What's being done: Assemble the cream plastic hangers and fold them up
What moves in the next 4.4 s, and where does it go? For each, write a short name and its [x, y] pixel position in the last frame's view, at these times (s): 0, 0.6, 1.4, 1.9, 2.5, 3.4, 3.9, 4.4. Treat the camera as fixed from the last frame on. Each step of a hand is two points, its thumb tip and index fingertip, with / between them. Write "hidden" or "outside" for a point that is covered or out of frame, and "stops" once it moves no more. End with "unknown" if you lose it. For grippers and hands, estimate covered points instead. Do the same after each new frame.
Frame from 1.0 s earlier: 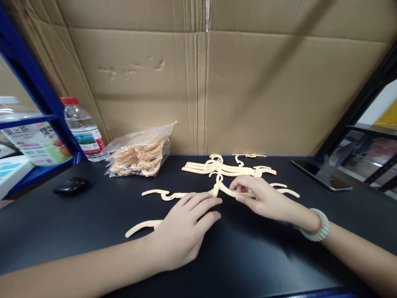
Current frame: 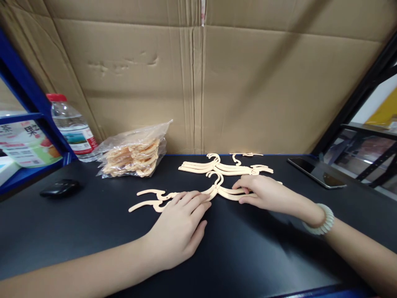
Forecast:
right hand: [241, 198]/[236, 193] [242, 195]/[236, 193] [242, 190]/[236, 191] [243, 189]/[235, 190] [244, 188]/[235, 187] [265, 167]/[262, 170] [273, 173]/[267, 178] [266, 163]/[259, 164]

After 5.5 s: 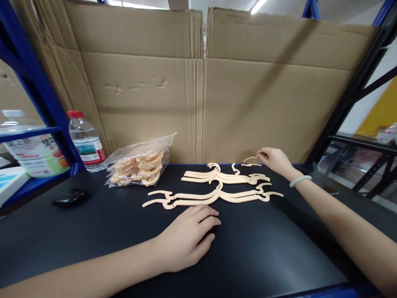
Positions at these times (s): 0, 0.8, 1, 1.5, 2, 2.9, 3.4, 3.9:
cream plastic hanger: [217, 176] [217, 176] [217, 176] [219, 177] [231, 163] [238, 177] [234, 176] [235, 176]
cream hanger end piece: [250, 159] [198, 198] [191, 193] [186, 192] [182, 187] [176, 183] stops
left hand: [212, 236]/[223, 227] [209, 200]/[210, 209] [205, 196]/[206, 203] [207, 199]/[201, 207] [200, 194]/[199, 198] [192, 190]/[188, 196] stops
right hand: [259, 155]/[256, 157] [217, 197]/[215, 198] [231, 181]/[229, 181] [233, 182]/[235, 184] [241, 177]/[237, 171] [244, 187]/[241, 185] stops

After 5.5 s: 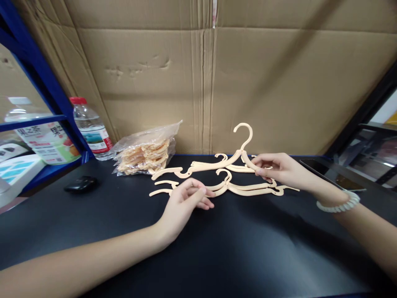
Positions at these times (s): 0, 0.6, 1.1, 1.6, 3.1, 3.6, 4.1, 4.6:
cream plastic hanger: [240, 153] [226, 188] [228, 189] [231, 186] stops
cream hanger end piece: [172, 171] [163, 193] [168, 191] [172, 192] stops
left hand: [208, 188]/[206, 194] [216, 226]/[224, 221] [219, 227]/[225, 219] [221, 229]/[228, 220] [221, 229]/[230, 220] [221, 230]/[232, 225] [222, 232]/[234, 228] [222, 232]/[232, 228]
right hand: [253, 173]/[250, 171] [248, 197]/[247, 199] [253, 196]/[244, 190] [258, 189]/[249, 188] [274, 158]/[274, 161] [274, 162]/[273, 166] [275, 162]/[275, 165] [275, 158]/[273, 164]

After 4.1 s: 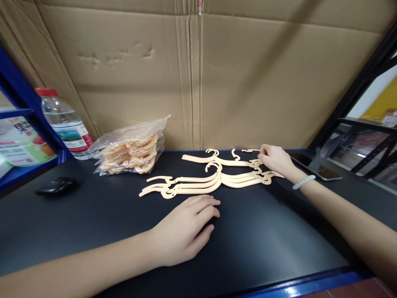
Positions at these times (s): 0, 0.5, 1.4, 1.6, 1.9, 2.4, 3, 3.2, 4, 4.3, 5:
cream plastic hanger: [216, 159] [216, 159] [216, 159] [216, 159] [216, 159] [216, 159] [216, 159] [216, 156] [236, 151] [236, 151] [238, 156]
cream hanger end piece: [236, 155] [236, 155] [240, 152] [243, 153] [231, 158] [193, 182] [187, 181] [188, 181] [155, 155] [161, 156] [166, 162]
left hand: [210, 227]/[222, 222] [210, 226]/[220, 222] [210, 226]/[220, 221] [210, 226]/[221, 221] [212, 216]/[220, 202] [206, 188]/[202, 190] [203, 186]/[193, 186] [204, 188]/[197, 182] [181, 159]/[177, 161] [181, 164]/[176, 167] [186, 174]/[178, 174]
right hand: [262, 156]/[262, 159] [262, 152]/[261, 158] [244, 158]/[243, 162] [245, 154]/[245, 157] [238, 162]/[235, 164] [221, 188]/[209, 189] [237, 166]/[237, 168] [240, 163]/[239, 164] [248, 160]/[242, 159] [248, 161]/[244, 160] [247, 162]/[240, 159]

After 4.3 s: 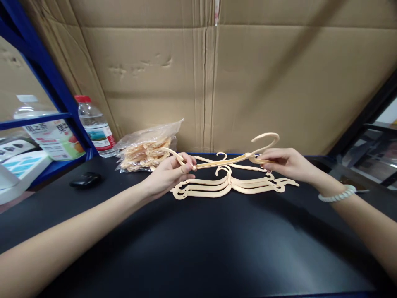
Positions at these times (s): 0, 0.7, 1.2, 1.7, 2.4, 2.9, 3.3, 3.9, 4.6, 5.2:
cream plastic hanger: [249, 156] [250, 160] [243, 166] [232, 150] [232, 149] [229, 187] [231, 190] [231, 187] stops
cream hanger end piece: [178, 157] [182, 163] [179, 163] [167, 163] [169, 170] [173, 184] [172, 190] [173, 187] stops
left hand: [196, 165]/[190, 168] [199, 175]/[192, 175] [197, 175]/[185, 172] [192, 168]/[182, 168] [219, 215]/[225, 211] [221, 237]/[229, 223] [221, 238]/[229, 223] [221, 237]/[229, 221] [221, 236]/[229, 222] [222, 235]/[230, 225]
right hand: [260, 166]/[256, 164] [260, 166]/[252, 164] [257, 168]/[249, 167] [252, 168]/[247, 167] [253, 170]/[251, 169] [263, 199]/[259, 198] [265, 198]/[265, 198] [263, 192]/[263, 188] [265, 184]/[269, 185] [273, 162]/[267, 163]

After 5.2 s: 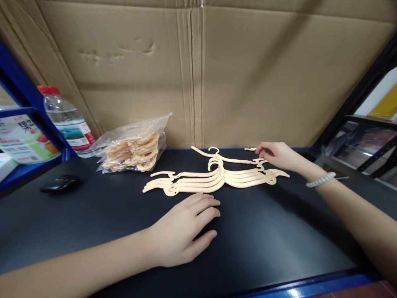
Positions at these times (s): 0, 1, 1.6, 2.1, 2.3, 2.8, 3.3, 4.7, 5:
cream hanger end piece: [254, 149] [254, 149] [254, 149] [254, 149] [254, 149] [255, 148] [256, 152] [256, 139] [222, 161]
left hand: [213, 233]/[222, 221] [213, 232]/[223, 221] [212, 233]/[223, 221] [213, 232]/[225, 221] [212, 232]/[224, 221] [212, 233]/[223, 222] [212, 234]/[223, 222] [212, 232]/[225, 220] [206, 200]/[209, 180]
right hand: [264, 155]/[258, 157] [276, 154]/[266, 154] [275, 152]/[266, 153] [276, 151]/[267, 151] [273, 150]/[264, 150] [265, 152]/[257, 146] [265, 152]/[261, 153] [264, 144]/[259, 148] [240, 157]/[239, 161]

